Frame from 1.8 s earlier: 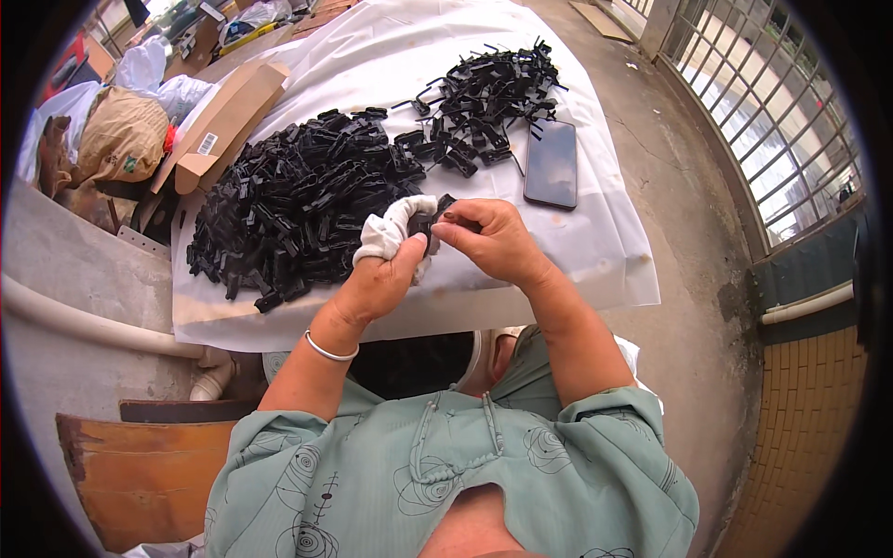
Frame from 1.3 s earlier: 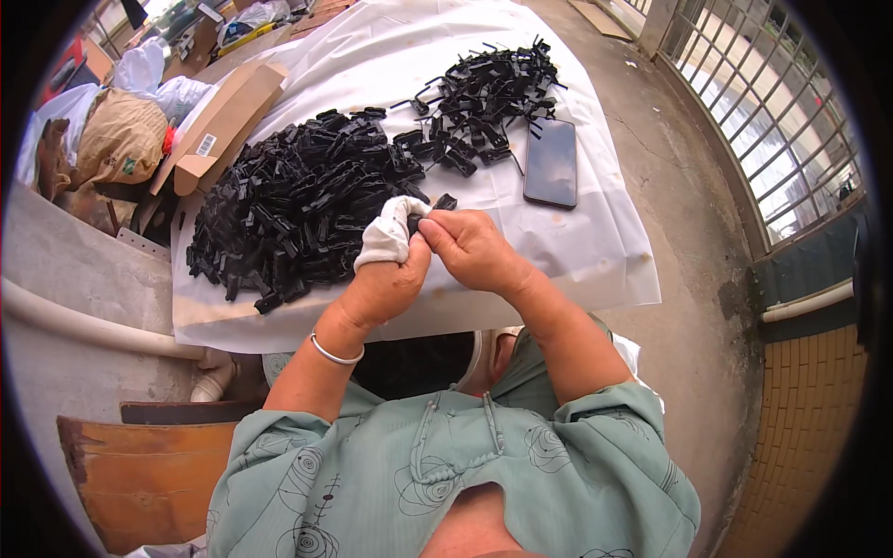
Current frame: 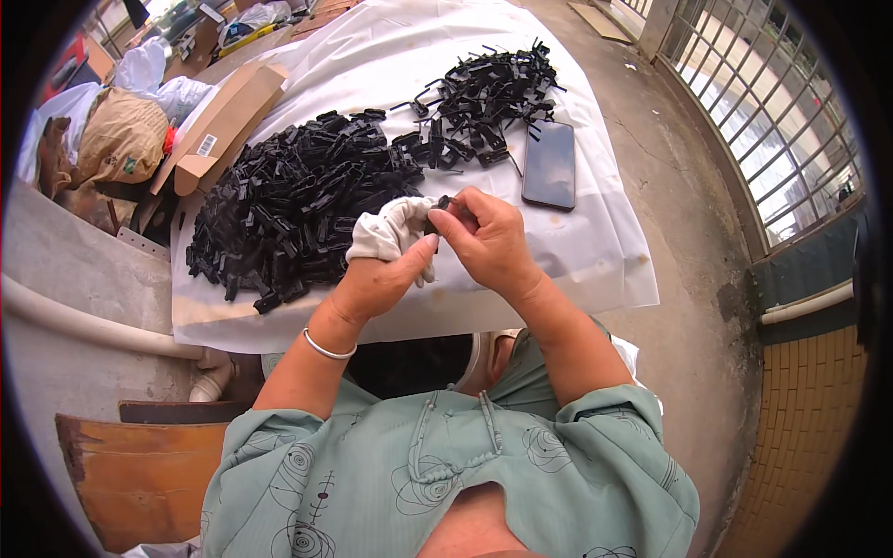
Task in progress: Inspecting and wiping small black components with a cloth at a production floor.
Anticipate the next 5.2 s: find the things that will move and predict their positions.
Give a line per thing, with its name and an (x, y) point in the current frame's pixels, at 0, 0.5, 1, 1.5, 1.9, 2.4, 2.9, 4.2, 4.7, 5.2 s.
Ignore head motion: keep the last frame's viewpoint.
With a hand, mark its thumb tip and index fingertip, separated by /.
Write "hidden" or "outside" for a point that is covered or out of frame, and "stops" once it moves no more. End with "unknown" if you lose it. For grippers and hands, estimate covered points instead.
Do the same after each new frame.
small black plastic component: (434, 223) (415, 226) (389, 201) (409, 222) (399, 218) hidden hidden hidden hidden hidden
small black plastic component: hidden hidden hidden hidden hidden hidden (426, 199) (404, 198) (416, 208) (388, 203)
left hand: (432, 235)/(435, 214) (423, 233)/(422, 204) (396, 210)/(400, 186) (418, 237)/(430, 217) (405, 230)/(413, 212) (375, 200)/(377, 161) (423, 207)/(425, 184) (408, 208)/(415, 179) (423, 221)/(433, 201) (399, 212)/(405, 189)
right hand: (433, 219)/(451, 220) (424, 223)/(428, 242) (435, 237)/(434, 229) (429, 229)/(437, 240) (408, 221)/(422, 236) (458, 178)/(467, 179) (436, 221)/(449, 222) (434, 225)/(433, 214) (430, 214)/(439, 229) (398, 199)/(410, 220)

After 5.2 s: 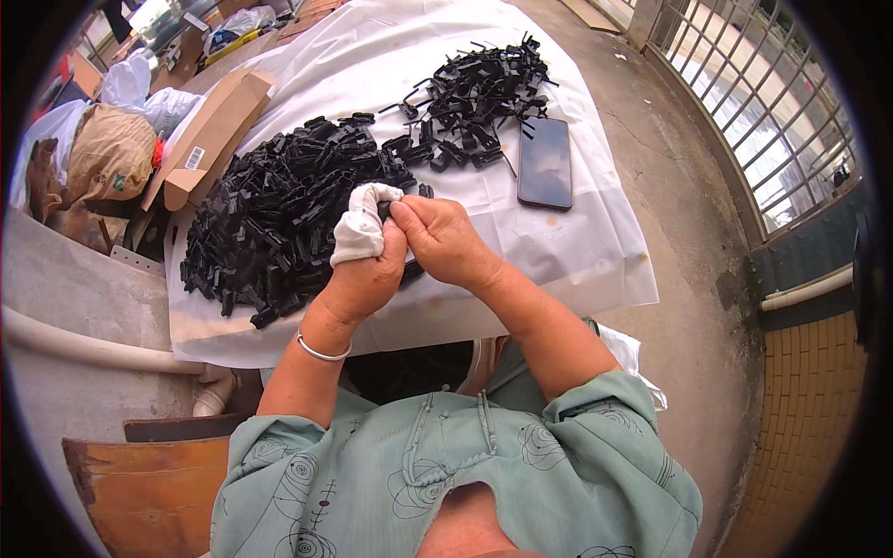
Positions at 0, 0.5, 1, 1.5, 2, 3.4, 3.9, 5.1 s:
small black plastic component: hidden hidden hidden (421, 188) (356, 166) (402, 204) (417, 220) hidden
left hand: (396, 219)/(401, 196) (383, 207)/(401, 175) (408, 188)/(407, 153) (418, 203)/(425, 177) (355, 170)/(351, 158) (414, 218)/(409, 191) (421, 235)/(435, 213) (402, 209)/(408, 190)
right hand: (394, 207)/(407, 227) (460, 183)/(469, 167) (458, 232)/(466, 209) (445, 212)/(456, 197) (394, 263)/(409, 251) (434, 231)/(434, 227) (431, 225)/(445, 230) (448, 219)/(451, 201)

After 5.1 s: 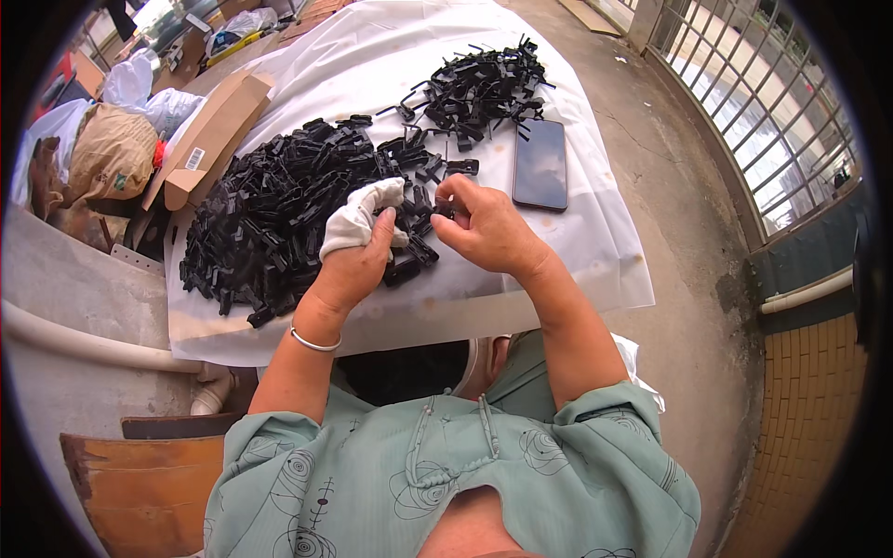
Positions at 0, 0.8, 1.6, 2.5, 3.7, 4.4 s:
small black plastic component: hidden (430, 252) (426, 239) (404, 230) (410, 226) hidden
left hand: (394, 211)/(401, 192) (420, 242)/(437, 224) (414, 232)/(420, 214) (412, 238)/(412, 210) (414, 243)/(425, 220) (371, 215)/(364, 165)
right hand: (441, 221)/(444, 203) (428, 225)/(436, 210) (410, 252)/(427, 227) (415, 225)/(426, 241) (425, 231)/(438, 243) (463, 182)/(478, 169)

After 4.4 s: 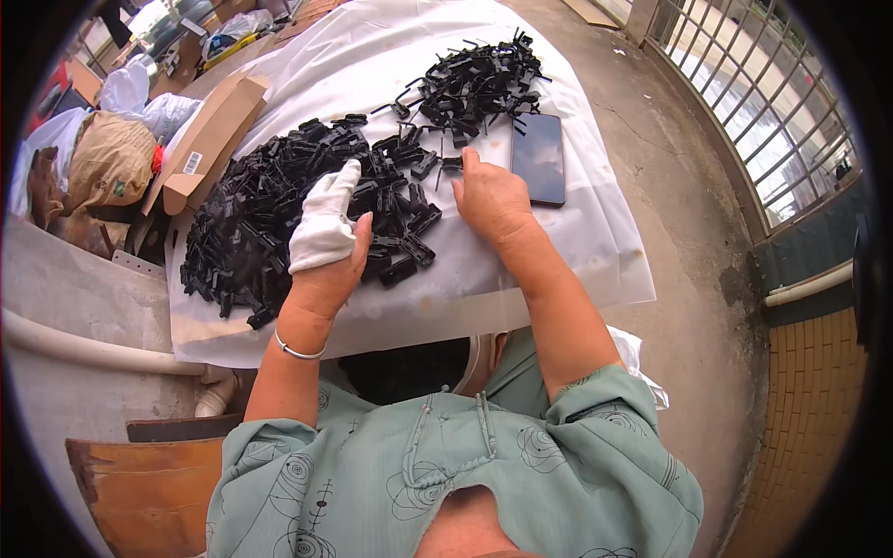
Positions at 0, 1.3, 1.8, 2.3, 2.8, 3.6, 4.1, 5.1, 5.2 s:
small black plastic component: hidden (429, 229) (418, 228) (423, 207) (422, 213) (428, 205) (419, 212) (371, 205) (368, 205)
left hand: (365, 215)/(356, 166) (424, 246)/(424, 235) (412, 213)/(417, 200) (418, 215)/(421, 204) (417, 222)/(421, 210) (423, 219)/(428, 206) (418, 228)/(422, 209) (380, 216)/(373, 192) (379, 215)/(378, 188)
right hand: (458, 180)/(473, 166) (430, 240)/(428, 220) (417, 241)/(409, 221) (423, 224)/(430, 222) (422, 218)/(433, 220) (428, 212)/(438, 215) (436, 204)/(437, 220) (411, 242)/(410, 228) (418, 236)/(418, 227)

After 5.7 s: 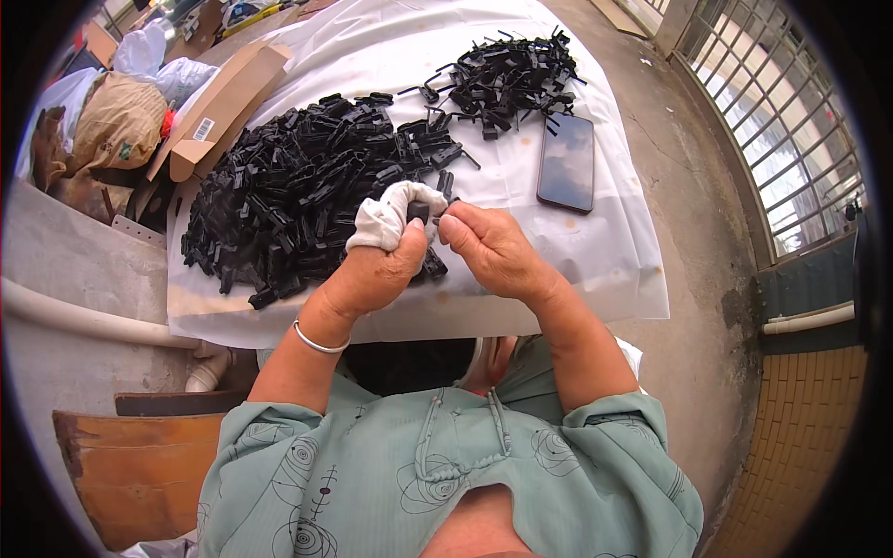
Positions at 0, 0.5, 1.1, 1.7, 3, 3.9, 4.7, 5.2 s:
small black plastic component: hidden hidden hidden (420, 166) (458, 206) (434, 168) (441, 212) (440, 212)
left hand: (420, 225)/(435, 207) (414, 237)/(421, 221) (388, 205)/(395, 181) (427, 173)/(428, 148) (462, 219)/(464, 197) (437, 175)/(440, 152) (448, 234)/(462, 205) (443, 229)/(455, 203)
right hand: (441, 224)/(446, 238) (415, 236)/(423, 253) (476, 201)/(486, 196) (495, 171)/(499, 172) (456, 194)/(465, 205) (451, 223)/(448, 204) (451, 211)/(461, 219) (453, 220)/(458, 231)

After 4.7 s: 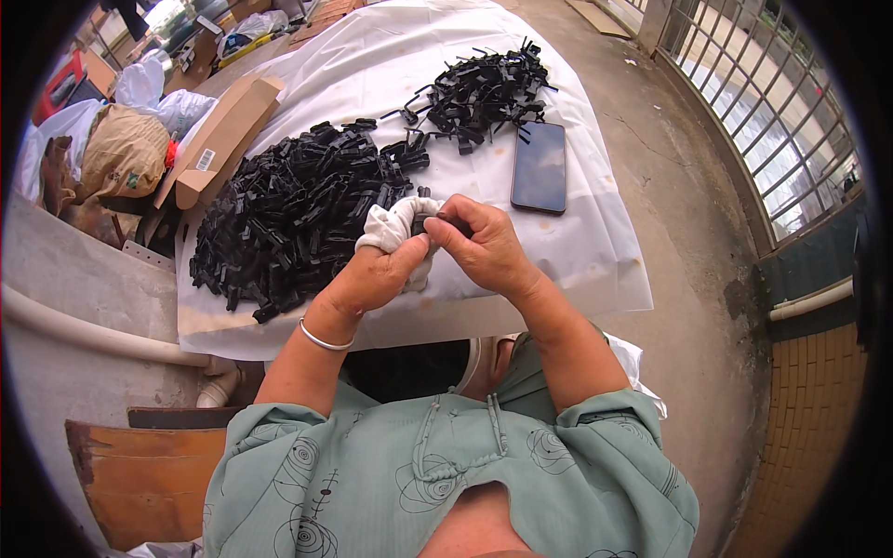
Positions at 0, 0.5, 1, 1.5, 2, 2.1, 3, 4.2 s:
bunch of black plastic parts: hidden hidden hidden hidden hidden hidden (411, 160) (477, 233)
left hand: (427, 244)/(440, 217) (423, 240)/(434, 216) (427, 240)/(438, 212) (429, 238)/(438, 216) (417, 240)/(430, 214) (417, 237)/(431, 213) (333, 204)/(331, 175) (437, 245)/(440, 230)
right hand: (429, 223)/(440, 230) (432, 231)/(439, 241) (435, 220)/(435, 226) (428, 230)/(431, 248) (428, 223)/(434, 239) (429, 223)/(432, 240) (439, 170)/(424, 136) (488, 248)/(487, 207)

